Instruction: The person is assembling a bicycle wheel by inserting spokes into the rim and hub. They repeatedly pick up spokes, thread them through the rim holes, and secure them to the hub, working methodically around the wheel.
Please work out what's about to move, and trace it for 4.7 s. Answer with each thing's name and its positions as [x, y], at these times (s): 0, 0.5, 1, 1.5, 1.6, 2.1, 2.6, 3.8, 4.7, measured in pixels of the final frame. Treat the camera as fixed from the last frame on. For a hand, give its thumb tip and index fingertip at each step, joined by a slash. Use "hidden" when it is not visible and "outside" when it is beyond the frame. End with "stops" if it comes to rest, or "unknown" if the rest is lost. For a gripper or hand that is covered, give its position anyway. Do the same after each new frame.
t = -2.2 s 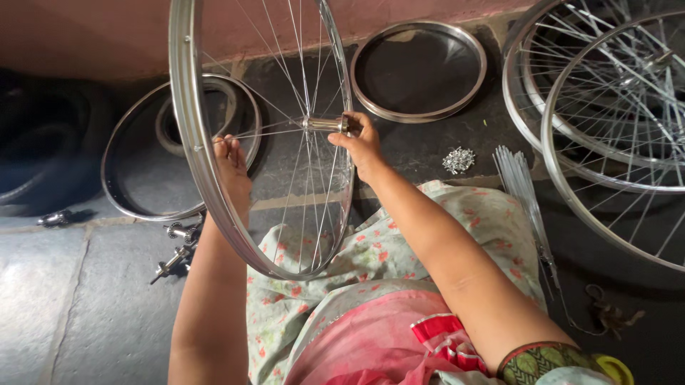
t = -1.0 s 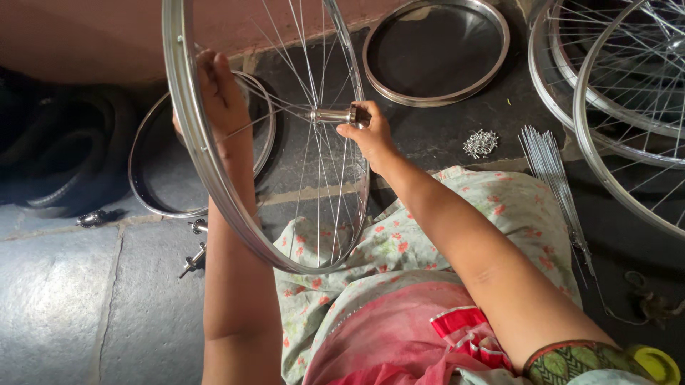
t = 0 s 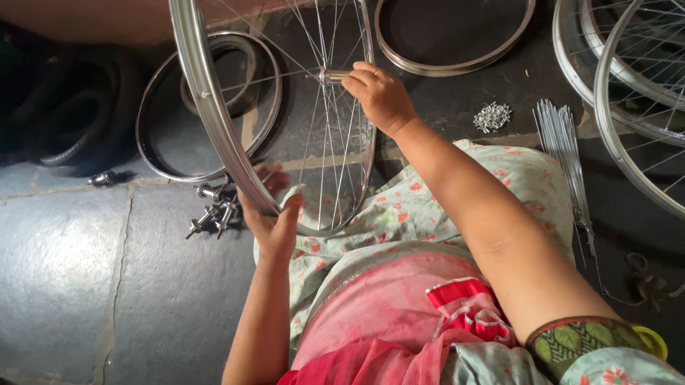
partly laced silver bicycle wheel: [291, 81] [302, 84] [323, 52] [318, 25] [320, 27] [323, 51] [343, 91] [313, 81] [301, 97]
small silver spoke nipple: hidden hidden hidden hidden hidden [447, 115] hidden hidden [351, 139]
left hand: [294, 196]/[260, 163] [310, 211]/[302, 201] [300, 149]/[282, 128] [311, 134]/[299, 95] [311, 134]/[301, 96] [339, 143]/[320, 117] [385, 158]/[384, 133] [355, 136]/[362, 132] [361, 136]/[368, 131]
right hand: [355, 86]/[347, 80] [374, 92]/[357, 81] [502, 124]/[499, 124] [485, 106]/[484, 108] [483, 110]/[484, 110] [451, 120]/[447, 114] [379, 242]/[372, 240] [405, 226]/[394, 220] [363, 149]/[351, 139]

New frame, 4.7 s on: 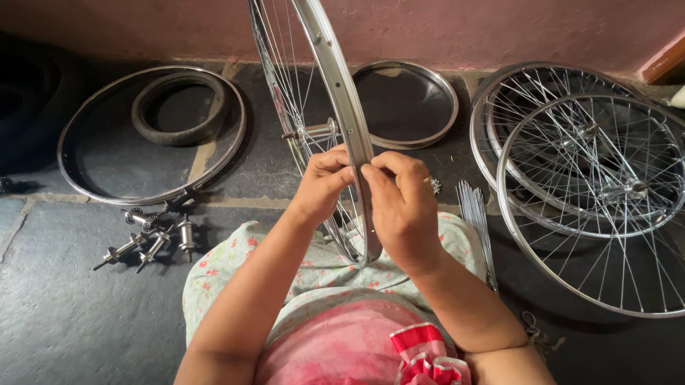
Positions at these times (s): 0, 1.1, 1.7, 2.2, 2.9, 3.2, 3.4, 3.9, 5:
partly laced silver bicycle wheel: [319, 128] [325, 124] [323, 126] [328, 128] [331, 131] [328, 128] [329, 124] [335, 130] [337, 138]
left hand: [356, 172]/[361, 169] [359, 168]/[365, 167] [355, 176]/[361, 167] [362, 174]/[370, 179] [361, 181]/[369, 182] [351, 187]/[360, 183] [360, 180]/[367, 186] [355, 184]/[364, 171] [354, 183]/[370, 168]
right hand: [370, 177]/[367, 166] [377, 175]/[376, 163] [363, 185]/[362, 178] [385, 205]/[395, 181] [379, 226]/[398, 197] [364, 240]/[395, 207] [359, 236]/[385, 206] [352, 238]/[363, 218] [373, 231]/[389, 211]

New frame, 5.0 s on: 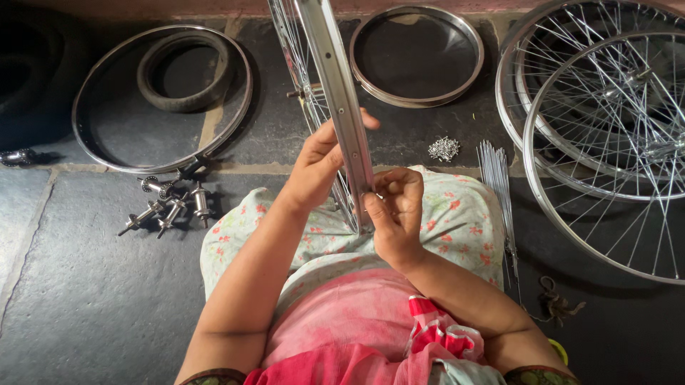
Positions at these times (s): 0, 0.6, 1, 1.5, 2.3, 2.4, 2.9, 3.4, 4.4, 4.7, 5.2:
partly laced silver bicycle wheel: [326, 96] [319, 98] [316, 96] [313, 88] [304, 80] [302, 86] [300, 88] [305, 93] [316, 90] [295, 83] [273, 85]
left hand: [345, 146]/[363, 129] [353, 194]/[356, 185] [357, 185]/[367, 191] [353, 193]/[358, 184] [321, 122]/[236, 51] [313, 63]/outside outside outside [327, 89]/outside [248, 108]/[225, 26] [220, 189]/[175, 113]
right hand: [369, 199]/[388, 177] [365, 200]/[388, 182] [365, 201]/[383, 181] [364, 200]/[382, 183] [308, 240]/[306, 223] [314, 244]/[311, 226] [328, 241]/[321, 223] [329, 248]/[315, 216] [346, 250]/[340, 227] [504, 193]/[510, 183] [509, 217]/[519, 218]

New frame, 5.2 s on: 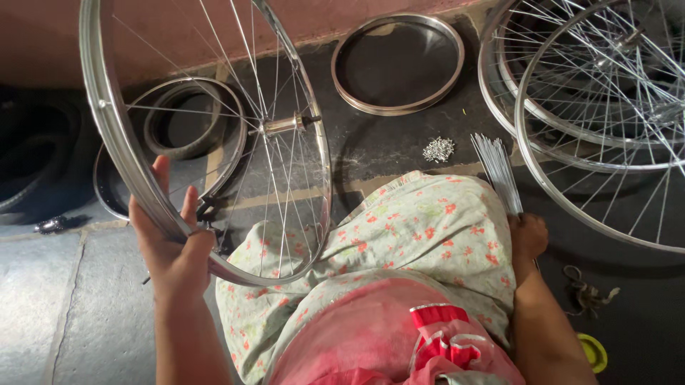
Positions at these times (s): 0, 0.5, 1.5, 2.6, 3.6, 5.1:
partly laced silver bicycle wheel: [236, 126] [241, 125] [254, 97] [257, 96] [258, 94] [270, 106]
thin steel spoke: hidden [512, 191] [378, 82] [376, 85] [349, 88] [247, 113]
left hand: [200, 232]/[146, 171] [211, 221]/[161, 159] [177, 161]/[126, 93] [186, 168]/[127, 101] [205, 174]/[140, 111] [206, 105]/[207, 106]
right hand: [510, 206]/[521, 206] [537, 209]/[539, 210] [461, 67]/[452, 71] [442, 67]/[434, 74] [410, 74]/[403, 77] [356, 92]/[351, 83]

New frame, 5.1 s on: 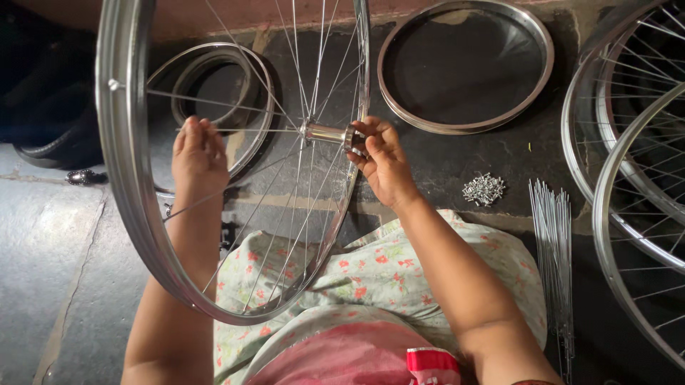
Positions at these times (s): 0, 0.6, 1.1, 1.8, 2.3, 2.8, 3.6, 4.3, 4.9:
partly laced silver bicycle wheel: [262, 134] [240, 140] [244, 139] [234, 149] [207, 186] [221, 204] [216, 171] [212, 177] [221, 239]
thin steel spoke: [241, 130] [207, 100] [232, 85] [195, 187] [166, 246] hidden hidden hidden hidden
left hand: [191, 119]/[193, 119] [109, 59]/[132, 74] [167, 6]/[164, 31] [88, 233]/[142, 225] [123, 311]/[126, 250] [176, 336]/[174, 281] [174, 302]/[177, 243] [159, 298]/[165, 226] [267, 337]/[247, 317]
right hand: [370, 137]/[367, 122] [351, 150]/[342, 141] [354, 150]/[346, 143] [345, 159]/[341, 144] [272, 167]/[260, 156] [290, 187]/[276, 183] [473, 211]/[472, 203] [442, 203]/[443, 197] outside

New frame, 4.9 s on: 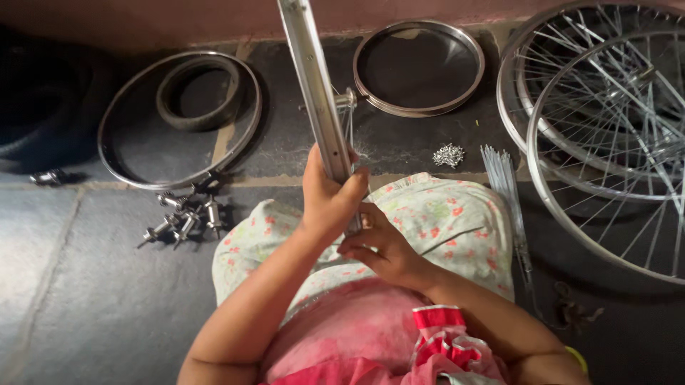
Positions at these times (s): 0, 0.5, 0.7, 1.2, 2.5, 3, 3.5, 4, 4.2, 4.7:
partly laced silver bicycle wheel: [327, 103] [322, 98] [324, 97] [309, 103] [302, 106] [305, 107] stops
small silver spoke nipple: hidden hidden hidden hidden [334, 165] [336, 162] [348, 161] [347, 160] [346, 162] [342, 161]
left hand: [361, 173]/[348, 157] [359, 156]/[366, 150] [377, 159]/[379, 151] [340, 162]/[345, 158] [343, 156]/[354, 153] stops
right hand: [347, 254]/[344, 250] [347, 249]/[343, 246] [350, 250]/[346, 247] [352, 255]/[348, 251] [341, 171]/[332, 164] [343, 168]/[336, 159] [357, 164]/[357, 154] [354, 166]/[350, 159] [352, 169]/[346, 161] [349, 170]/[340, 161]

